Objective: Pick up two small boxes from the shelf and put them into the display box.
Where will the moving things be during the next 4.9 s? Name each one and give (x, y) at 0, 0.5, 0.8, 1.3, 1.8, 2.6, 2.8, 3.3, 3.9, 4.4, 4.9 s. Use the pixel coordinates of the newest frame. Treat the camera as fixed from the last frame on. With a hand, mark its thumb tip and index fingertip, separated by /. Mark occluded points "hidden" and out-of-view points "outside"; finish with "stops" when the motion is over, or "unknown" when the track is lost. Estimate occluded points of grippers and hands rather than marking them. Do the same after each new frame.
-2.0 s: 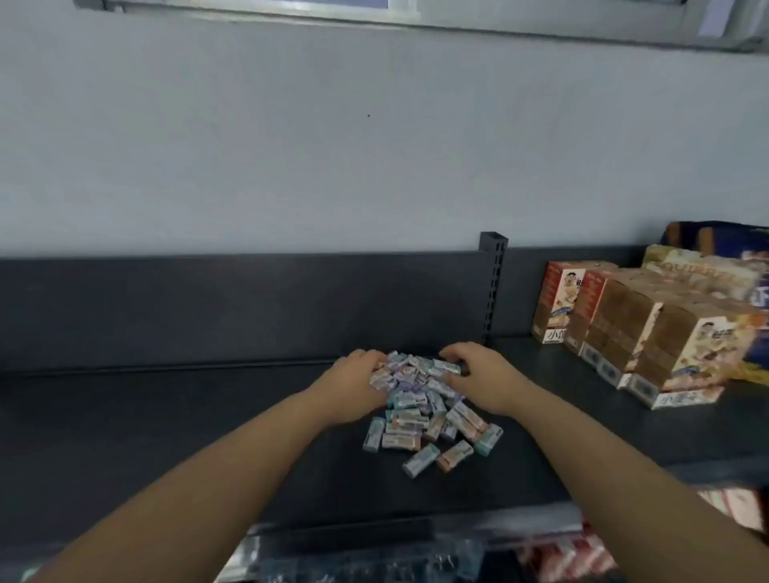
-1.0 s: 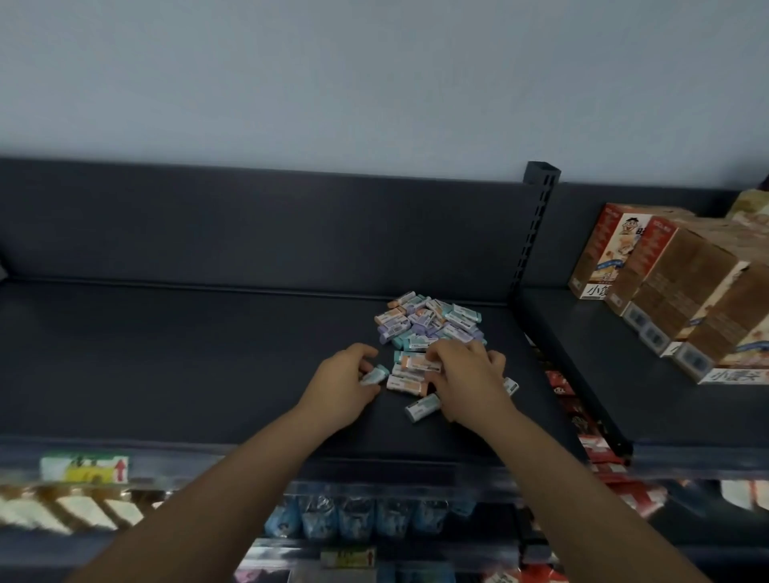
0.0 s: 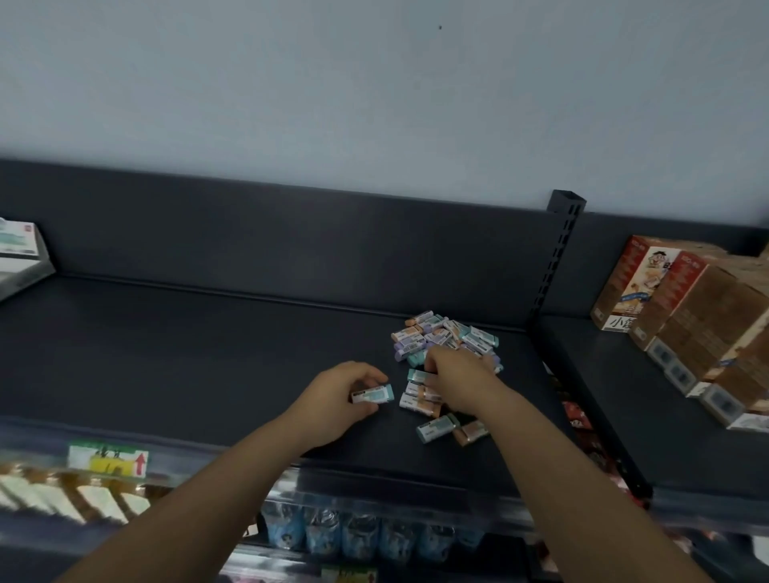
small teal and white box: (374, 394) (305, 368) (183, 363) outside outside outside outside outside (5, 269) outside outside
small teal and white box: (422, 377) (380, 342) (247, 349) outside outside outside outside outside outside outside outside
left hand: (376, 405)/(386, 381) (310, 383)/(309, 364) (192, 376)/(193, 356) outside outside outside outside outside outside outside/(8, 265) outside/(8, 263)
right hand: (438, 370)/(430, 371) (383, 341)/(379, 335) (252, 352)/(241, 320) outside outside outside outside outside outside outside outside

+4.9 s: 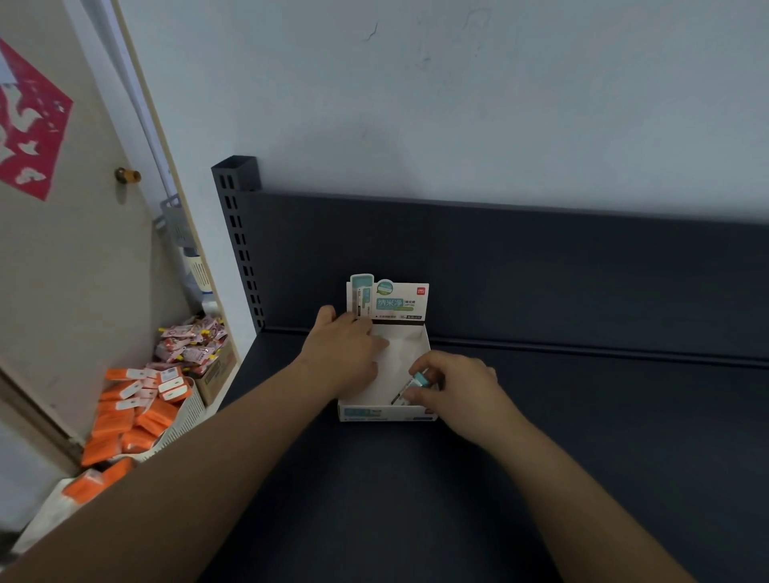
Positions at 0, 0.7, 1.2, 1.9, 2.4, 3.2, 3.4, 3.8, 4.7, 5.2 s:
small teal and white box: (412, 386) (404, 354) (394, 353) (392, 346) (395, 343) (405, 351) (404, 351) (412, 354) stops
left hand: (380, 352)/(387, 335) (366, 355)/(363, 316) (367, 359)/(372, 312) (355, 355)/(383, 338) (359, 354)/(382, 336) (389, 374)/(387, 347) (390, 376)/(386, 347) (391, 372)/(389, 337) (591, 443)/(564, 355) outside
right hand: (404, 387)/(408, 369) (393, 350)/(413, 334) (409, 341)/(408, 345) (414, 332)/(409, 338) (423, 331)/(415, 337) (397, 358)/(410, 338) (389, 373)/(410, 339) (399, 356)/(416, 338) (632, 448)/(648, 380) outside

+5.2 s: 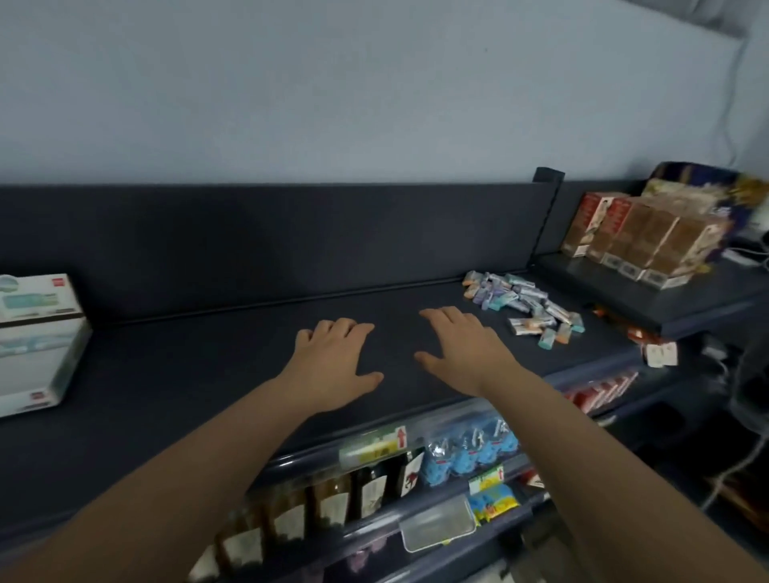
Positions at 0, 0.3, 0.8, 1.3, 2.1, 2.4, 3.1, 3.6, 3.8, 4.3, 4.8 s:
small teal and white box: hidden hidden hidden hidden (513, 276) (489, 271) (229, 347) outside outside outside outside
small teal and white box: hidden hidden hidden (528, 298) (537, 286) (510, 279) (270, 333) (84, 373) (73, 359) (75, 326) (24, 347)
left hand: (387, 368)/(375, 314) (439, 348)/(429, 303) (504, 315)/(499, 290) (513, 303)/(498, 286) (524, 282)/(513, 273) (499, 280)/(494, 265) (245, 343)/(236, 325) outside outside outside (1, 337)/outside
right hand: (414, 349)/(421, 305) (467, 344)/(470, 307) (539, 320)/(541, 310) (523, 297)/(537, 296) (535, 291)/(537, 285) (508, 286)/(507, 275) (268, 348)/(265, 337) (68, 383)/(82, 363) (59, 363)/(47, 345) (71, 334)/(73, 317) (18, 356)/(30, 341)

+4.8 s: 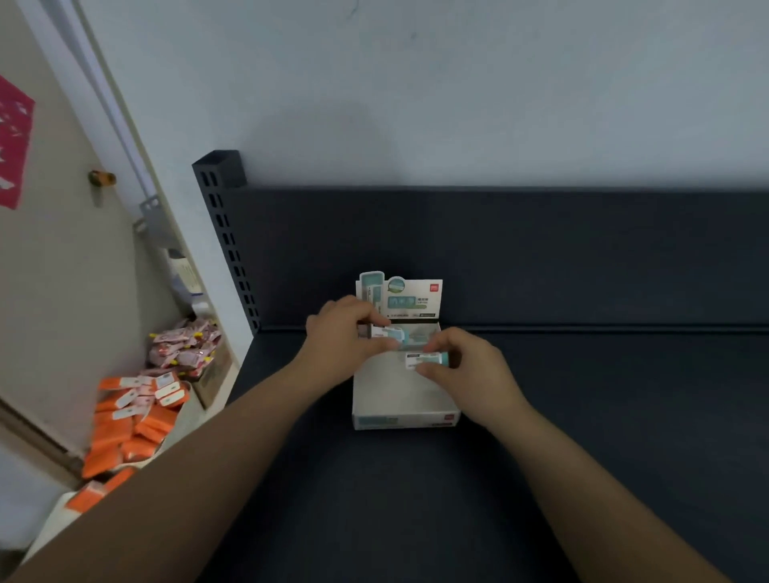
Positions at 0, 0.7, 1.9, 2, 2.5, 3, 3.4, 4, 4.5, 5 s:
small teal and white box: (387, 334) (393, 339) (392, 348) (392, 347) (392, 349) stops
small teal and white box: (427, 359) (427, 373) (413, 347) (413, 347) (418, 350) (427, 354) stops
left hand: (398, 342)/(389, 325) (375, 324)/(376, 326) (369, 332)/(372, 340) (368, 332)/(372, 340) (368, 335)/(370, 339) (378, 332)/(377, 330) (407, 330)/(405, 322) (615, 408)/(597, 367) outside outside
right hand: (416, 365)/(424, 352) (418, 371)/(421, 355) (430, 334)/(428, 340) (431, 332)/(427, 338) (442, 335)/(436, 335) (446, 340)/(442, 325) (496, 356)/(498, 327) (672, 428)/(673, 381) outside outside

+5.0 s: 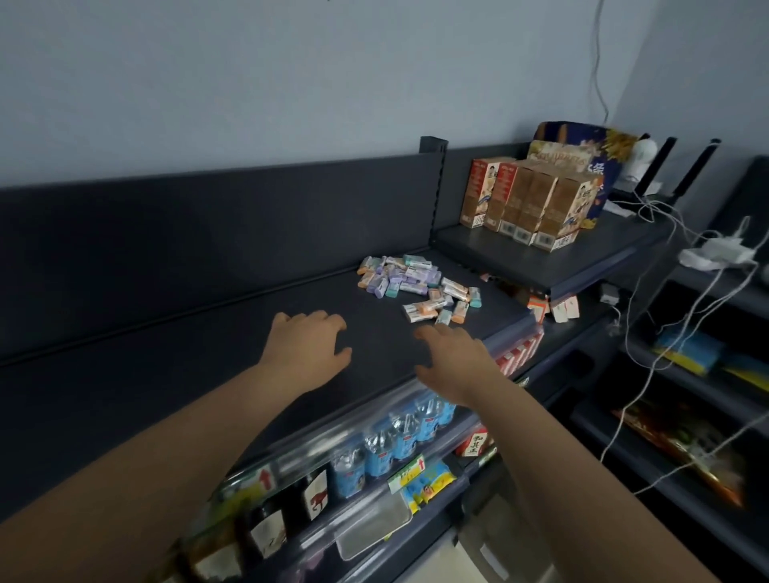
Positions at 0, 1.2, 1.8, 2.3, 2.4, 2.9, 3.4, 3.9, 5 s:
small teal and white box: (443, 319) (452, 318) (418, 315) (235, 378) (164, 411) outside outside outside outside
small teal and white box: (475, 297) (474, 305) (446, 282) (288, 340) (228, 370) outside outside outside outside
left hand: (353, 342)/(345, 320) (450, 318)/(441, 317) (426, 319)/(417, 302) (248, 387)/(241, 366) (180, 422)/(169, 403) outside outside outside outside
right hand: (415, 362)/(417, 324) (488, 297)/(472, 296) (449, 289)/(441, 280) (292, 358)/(285, 335) (229, 389)/(227, 365) outside outside outside outside

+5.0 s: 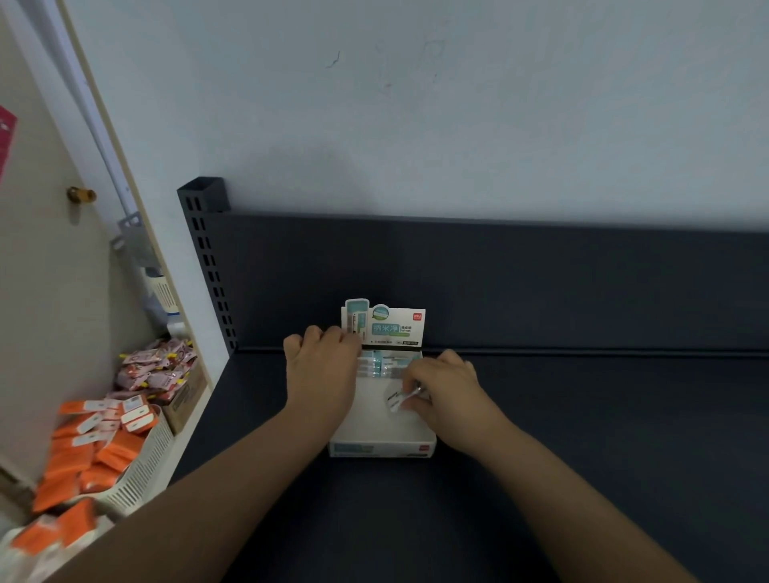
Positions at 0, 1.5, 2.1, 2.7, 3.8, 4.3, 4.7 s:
small teal and white box: (369, 370) (365, 372) (370, 378) (375, 386) hidden hidden hidden
small teal and white box: (404, 398) (396, 371) (400, 375) (400, 375) hidden hidden hidden
left hand: (341, 367)/(352, 359) (356, 357)/(335, 341) (376, 340)/(364, 329) (575, 415)/(556, 366) outside outside outside
right hand: (402, 397)/(405, 388) (408, 355)/(414, 344) (448, 359)/(442, 349) (593, 416)/(594, 370) outside outside outside

